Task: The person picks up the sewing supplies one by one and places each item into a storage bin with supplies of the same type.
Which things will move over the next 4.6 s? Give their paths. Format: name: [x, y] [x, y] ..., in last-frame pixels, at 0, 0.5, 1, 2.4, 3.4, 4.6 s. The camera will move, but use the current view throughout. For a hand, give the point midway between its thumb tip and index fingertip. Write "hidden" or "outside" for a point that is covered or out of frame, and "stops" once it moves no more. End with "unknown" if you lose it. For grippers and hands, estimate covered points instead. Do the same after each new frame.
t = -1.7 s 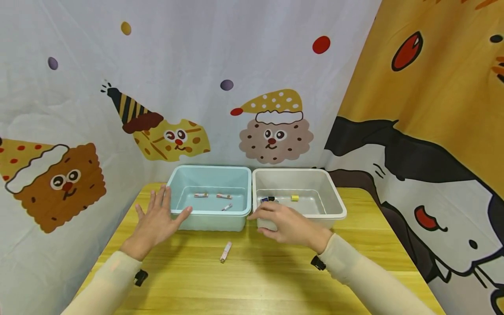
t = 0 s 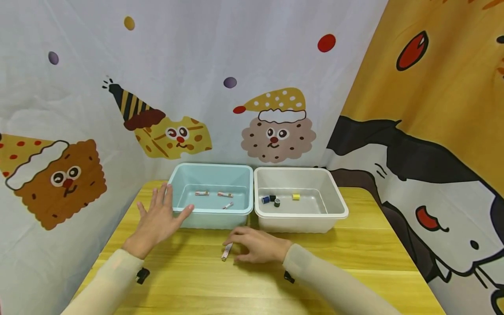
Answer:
small pink thread bundle: [227, 251] [227, 251] [229, 254] [227, 249] [223, 235] [220, 200]
right hand: [230, 255] [227, 254] [231, 256] [227, 250] [223, 238] [218, 201]

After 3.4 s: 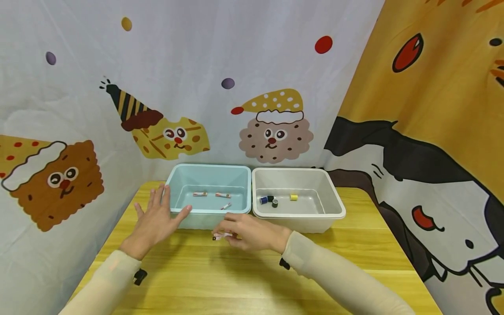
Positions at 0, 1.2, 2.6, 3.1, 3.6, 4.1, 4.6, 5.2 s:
small pink thread bundle: [221, 235] [218, 200] [214, 176] [214, 173] [220, 199] stops
right hand: [221, 238] [216, 202] [211, 176] [211, 172] [212, 174] [216, 176] [222, 182] [232, 187]

